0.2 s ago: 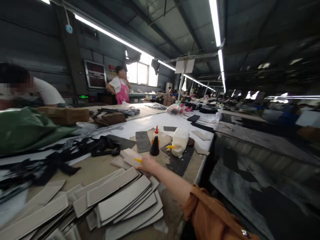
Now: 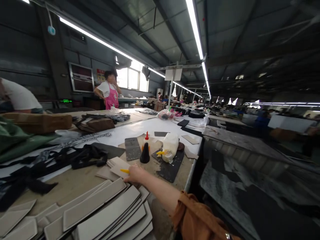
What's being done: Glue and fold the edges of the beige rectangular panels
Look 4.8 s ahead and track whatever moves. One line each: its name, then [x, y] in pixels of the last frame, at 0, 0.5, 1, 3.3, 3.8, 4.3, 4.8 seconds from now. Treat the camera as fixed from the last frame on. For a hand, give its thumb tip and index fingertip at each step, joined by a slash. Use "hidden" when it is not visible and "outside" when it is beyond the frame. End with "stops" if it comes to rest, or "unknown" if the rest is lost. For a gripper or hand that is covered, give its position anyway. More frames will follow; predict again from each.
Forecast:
yellow glue brush: [126, 171] [130, 166] [121, 234] hidden outside outside outside
beige rectangular facing panel: [120, 167] [122, 171] outside hidden hidden hidden hidden
right hand: [122, 183]/[130, 172] [130, 184]/[134, 167] outside unknown

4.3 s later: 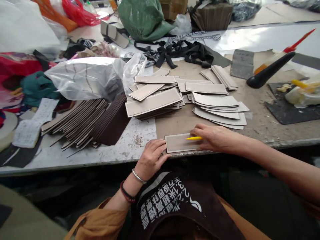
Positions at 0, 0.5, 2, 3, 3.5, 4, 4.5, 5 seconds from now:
yellow glue brush: [196, 139] [193, 140] [220, 139] [202, 164] [216, 159] [215, 143] [225, 136] [302, 77]
pale rectangular backing panel: [185, 144] [184, 144] [189, 143] [189, 143] [188, 142] [187, 140] [190, 146] [246, 83]
beige rectangular facing panel: [184, 143] [184, 143] [189, 142] [189, 141] [188, 141] [187, 139] [190, 145] [247, 82]
left hand: [169, 155]/[169, 147] [169, 154]/[169, 146] [186, 157]/[181, 145] [197, 165]/[195, 144] [201, 161]/[195, 143] [199, 161]/[196, 144] [188, 151]/[187, 134] [178, 143]/[176, 128]
right hand: [200, 146]/[193, 137] [201, 146]/[194, 137] [217, 143]/[209, 132] [205, 155]/[195, 145] [221, 151]/[211, 140] [218, 142]/[207, 134] [212, 138]/[212, 142] [286, 80]/[284, 84]

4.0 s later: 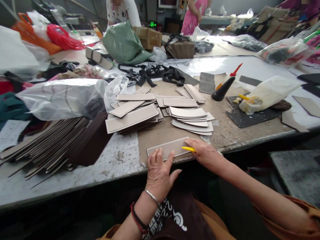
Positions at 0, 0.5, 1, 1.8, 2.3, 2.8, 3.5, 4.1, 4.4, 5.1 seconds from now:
yellow glue brush: [190, 149] [195, 142] [238, 94] [185, 108] [180, 130] [189, 138] [186, 147] [197, 144] [175, 171] [179, 158]
pale rectangular backing panel: [169, 150] [170, 155] [209, 98] stops
beige rectangular facing panel: [169, 149] [170, 154] [209, 97] [210, 100] stops
pale rectangular backing panel: [187, 112] [187, 112] [187, 112] [183, 111] [176, 132] [169, 149] [172, 147] stops
left hand: [178, 169]/[174, 153] [167, 160]/[164, 143] [157, 154]/[153, 139] [157, 153]/[155, 139] [162, 157]/[148, 138] [167, 172]/[154, 147] [160, 165]/[154, 150] stops
right hand: [193, 148]/[184, 142] [185, 145]/[187, 149] [230, 96]/[230, 98] [182, 117]/[183, 112] [181, 137]/[179, 127] [179, 135]/[176, 135] [177, 147]/[179, 149] [191, 144]/[188, 141] [173, 165]/[169, 164] [172, 159]/[169, 157]

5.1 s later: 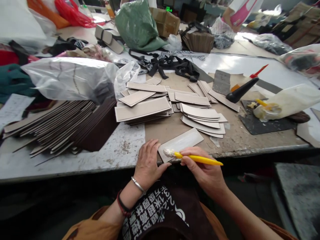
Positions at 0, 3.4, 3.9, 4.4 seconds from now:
yellow glue brush: [194, 158] [230, 70] [199, 142] [184, 148]
pale rectangular backing panel: [181, 145] [180, 146] [175, 151] [174, 149]
beige rectangular facing panel: hidden [217, 86] [188, 142] [174, 148]
left hand: [167, 161]/[161, 145] [161, 157]/[162, 141] [162, 161]/[160, 143] [162, 161]/[160, 142]
right hand: [185, 158]/[182, 156] [215, 73]/[217, 77] [199, 149]/[194, 139] [184, 153]/[180, 145]

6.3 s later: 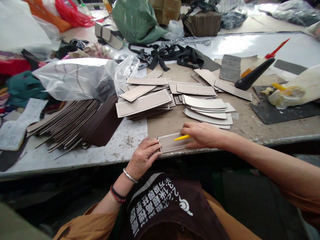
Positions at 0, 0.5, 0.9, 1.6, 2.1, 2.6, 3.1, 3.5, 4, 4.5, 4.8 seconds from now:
yellow glue brush: [184, 137] [184, 138] [183, 138] [184, 139] [185, 139] [184, 138] [183, 138] [208, 151] [203, 160] [200, 155] [222, 131]
pale rectangular backing panel: [177, 143] [177, 143] [177, 142] [177, 142] [177, 142] [176, 141] [176, 142] [182, 141] stops
beige rectangular facing panel: [177, 141] [177, 141] [177, 142] [176, 141] [177, 141] [176, 141] [176, 141] [182, 140] [183, 139] stops
left hand: [160, 152]/[162, 146] [160, 152]/[162, 146] [160, 153]/[163, 146] [160, 152]/[163, 144] [160, 152]/[163, 145] [160, 152]/[163, 145] [161, 154]/[167, 147] [163, 155]/[168, 145] [162, 154]/[168, 145] [163, 152]/[169, 144] [172, 150]/[168, 146]
right hand: [189, 144]/[184, 137] [188, 144]/[184, 136] [188, 145]/[184, 137] [187, 145]/[183, 137] [188, 145]/[184, 137] [188, 145]/[183, 137] [188, 143]/[184, 136] [209, 145]/[201, 141] [199, 151]/[194, 142] [199, 147]/[191, 140] [211, 132]/[207, 129]

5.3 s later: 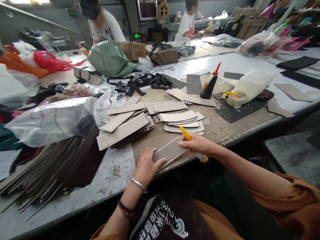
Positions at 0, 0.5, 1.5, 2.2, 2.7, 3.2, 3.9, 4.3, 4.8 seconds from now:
yellow glue brush: [188, 137] [178, 134] [186, 94] [181, 115] [182, 115] [179, 118] [185, 119] [186, 130] [172, 170]
pale rectangular backing panel: [169, 153] [160, 161] [156, 147] [155, 141] [151, 145] [151, 145] [149, 145] [141, 149] [141, 149]
beige rectangular facing panel: [169, 151] [160, 160] [156, 147] [155, 141] [151, 145] [151, 145] [149, 145] [141, 149] [141, 149]
pale rectangular backing panel: [178, 116] [178, 116] [178, 116] [176, 117] [176, 119] [175, 119] [178, 114] [179, 119] [161, 155]
left hand: [163, 159]/[158, 152] [162, 153]/[159, 161] [157, 153]/[153, 136] [158, 148]/[153, 134] [148, 171]/[148, 161] [145, 174]/[145, 165] [147, 163]/[145, 152] [146, 169]/[138, 154] [154, 173]/[145, 158]
right hand: [178, 144]/[185, 144] [168, 140]/[177, 144] [184, 97]/[188, 98] [179, 123]/[176, 115] [180, 124]/[180, 119] [179, 124]/[179, 121] [187, 115]/[187, 117] [185, 121]/[180, 123] [166, 160]/[162, 160]

